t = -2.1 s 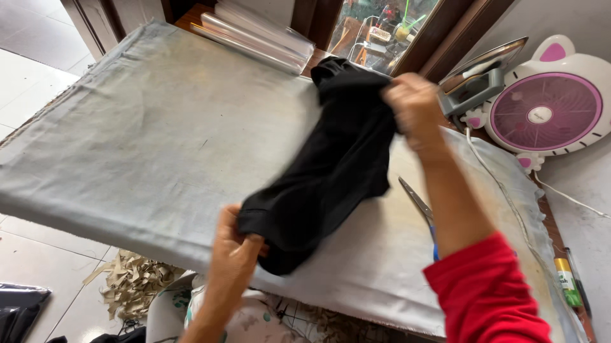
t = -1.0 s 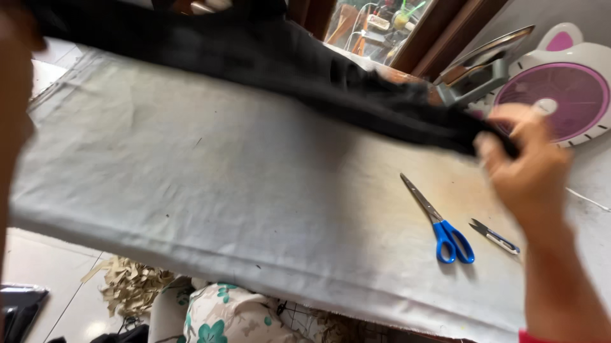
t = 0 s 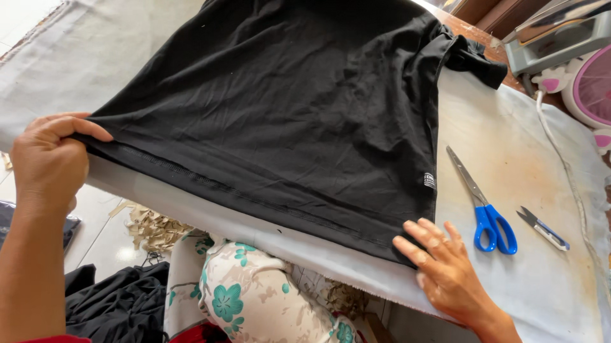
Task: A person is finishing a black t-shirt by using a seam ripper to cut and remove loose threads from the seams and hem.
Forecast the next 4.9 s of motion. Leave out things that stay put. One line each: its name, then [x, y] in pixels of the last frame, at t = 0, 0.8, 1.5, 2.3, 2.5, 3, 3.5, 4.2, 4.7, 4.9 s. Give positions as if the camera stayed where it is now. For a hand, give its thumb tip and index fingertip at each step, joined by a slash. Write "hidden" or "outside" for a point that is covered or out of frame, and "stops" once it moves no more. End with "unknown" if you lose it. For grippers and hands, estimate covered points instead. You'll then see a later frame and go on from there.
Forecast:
black t-shirt: [296, 114] [293, 125] [293, 125] [294, 133] [291, 134] [284, 134] [281, 134] [283, 133] [281, 131] [278, 131]
blue-handled scissors: [482, 204] [484, 200] [519, 226] [407, 242] [406, 243] [404, 242] [394, 242] [391, 240] [384, 236] [372, 237]
left hand: [65, 165]/[105, 138] [313, 277]/[317, 245] [310, 263]/[300, 238] [334, 241]/[332, 241] [337, 245]/[334, 239] [340, 247]/[336, 238] [336, 248]/[332, 230] [328, 246]/[320, 219] [324, 242]/[317, 235] [318, 241]/[309, 226]
right hand: [427, 270]/[402, 247] [484, 241]/[488, 233] [511, 301]/[477, 279] [429, 284]/[453, 265] [430, 280]/[457, 265] [438, 273]/[461, 263] [418, 280]/[437, 255] [415, 273]/[437, 255] [411, 257]/[439, 254] [397, 266]/[427, 253]

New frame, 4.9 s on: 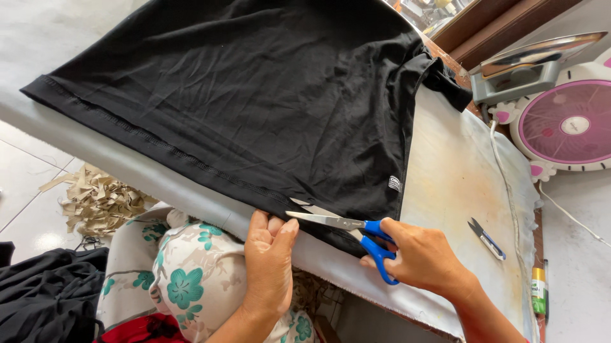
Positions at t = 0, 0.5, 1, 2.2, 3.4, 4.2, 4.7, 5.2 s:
black t-shirt: [272, 110] [272, 105] [273, 100] [268, 99] [291, 93] [285, 90] [341, 113] [313, 123]
blue-handled scissors: [351, 227] [350, 220] [324, 211] [319, 207] [455, 207] stops
left hand: [296, 227]/[289, 212] [287, 219]/[274, 220] [282, 220]/[270, 221] [273, 219]/[266, 211] [263, 220]/[252, 186] [253, 191]/[245, 186] [185, 99]/[194, 100] [130, 130]/[155, 115]
right hand: [365, 261]/[394, 251] [368, 250]/[393, 246] [340, 250]/[369, 236] [339, 241]/[368, 233] [297, 192]/[295, 175] [333, 214]/[324, 199] [429, 239]/[417, 220] [459, 232]/[466, 217]

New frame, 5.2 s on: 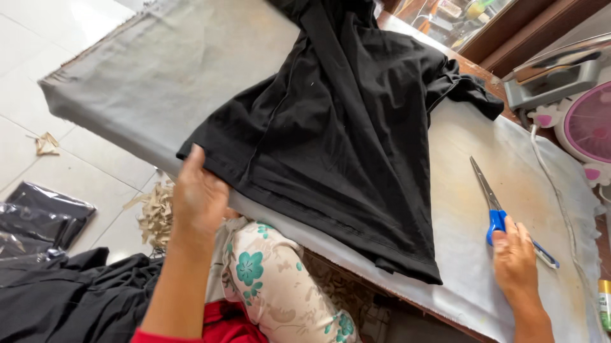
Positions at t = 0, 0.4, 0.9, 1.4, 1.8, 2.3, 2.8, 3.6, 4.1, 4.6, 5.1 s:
black t-shirt: [344, 138] [350, 134] [355, 123] [356, 127] [335, 136] [334, 129] [338, 120] [342, 120] [342, 117] stops
blue-handled scissors: [495, 210] [500, 213] [503, 219] [499, 220] [399, 226] [362, 226] [366, 223] [366, 225] [364, 224] [359, 220] [339, 214]
left hand: [202, 152]/[218, 140] [241, 169]/[244, 169] [264, 158]/[260, 160] [241, 176]/[263, 170] [248, 197]/[248, 206] [279, 215]/[269, 238] [290, 216]/[280, 235] [290, 219]/[288, 231] [293, 220]/[292, 204] [281, 213]/[280, 196] [277, 215]/[265, 212]
right hand: [502, 239]/[510, 224] [503, 238]/[508, 234] [499, 235]/[502, 231] [496, 243]/[495, 248] [411, 288]/[405, 270] [377, 285]/[388, 250] [377, 280]/[392, 254] [377, 273]/[402, 259] [373, 271]/[396, 255] [372, 261]/[398, 253] [353, 267]/[368, 239]

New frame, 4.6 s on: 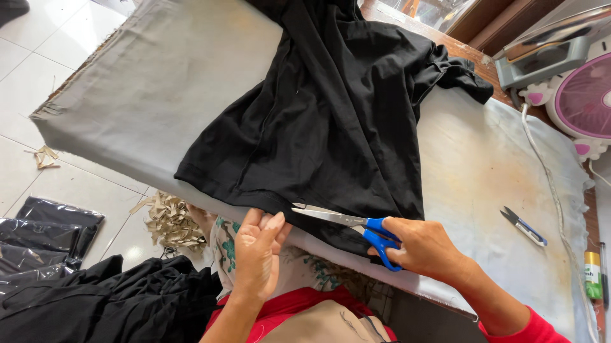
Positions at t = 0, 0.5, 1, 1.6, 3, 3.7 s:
blue-handled scissors: [357, 223] [338, 220] [343, 219] [335, 214] [315, 207] [518, 225]
left hand: [283, 221]/[281, 204] [279, 222]/[268, 220] [277, 220]/[274, 206] [273, 217]/[272, 203] [266, 213]/[258, 199] [255, 212]/[248, 193]
right hand: [373, 254]/[396, 245] [355, 262]/[367, 234] [362, 251]/[383, 242] [353, 246]/[376, 236] [327, 243]/[351, 229] [511, 256]/[523, 258]

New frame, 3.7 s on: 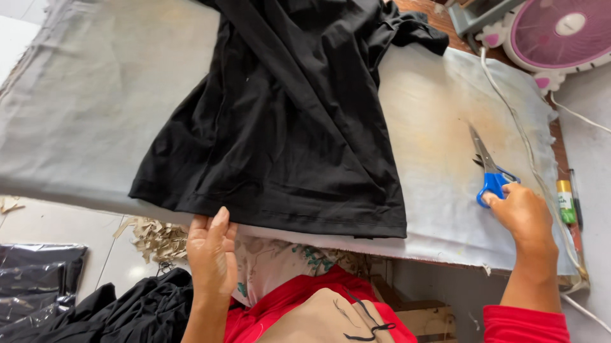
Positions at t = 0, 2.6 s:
black t-shirt: [286, 114] [306, 166]
blue-handled scissors: [490, 170] [514, 170]
left hand: [223, 217]/[214, 198] [268, 159]/[269, 144]
right hand: [489, 200]/[501, 199] [366, 293]/[342, 266]

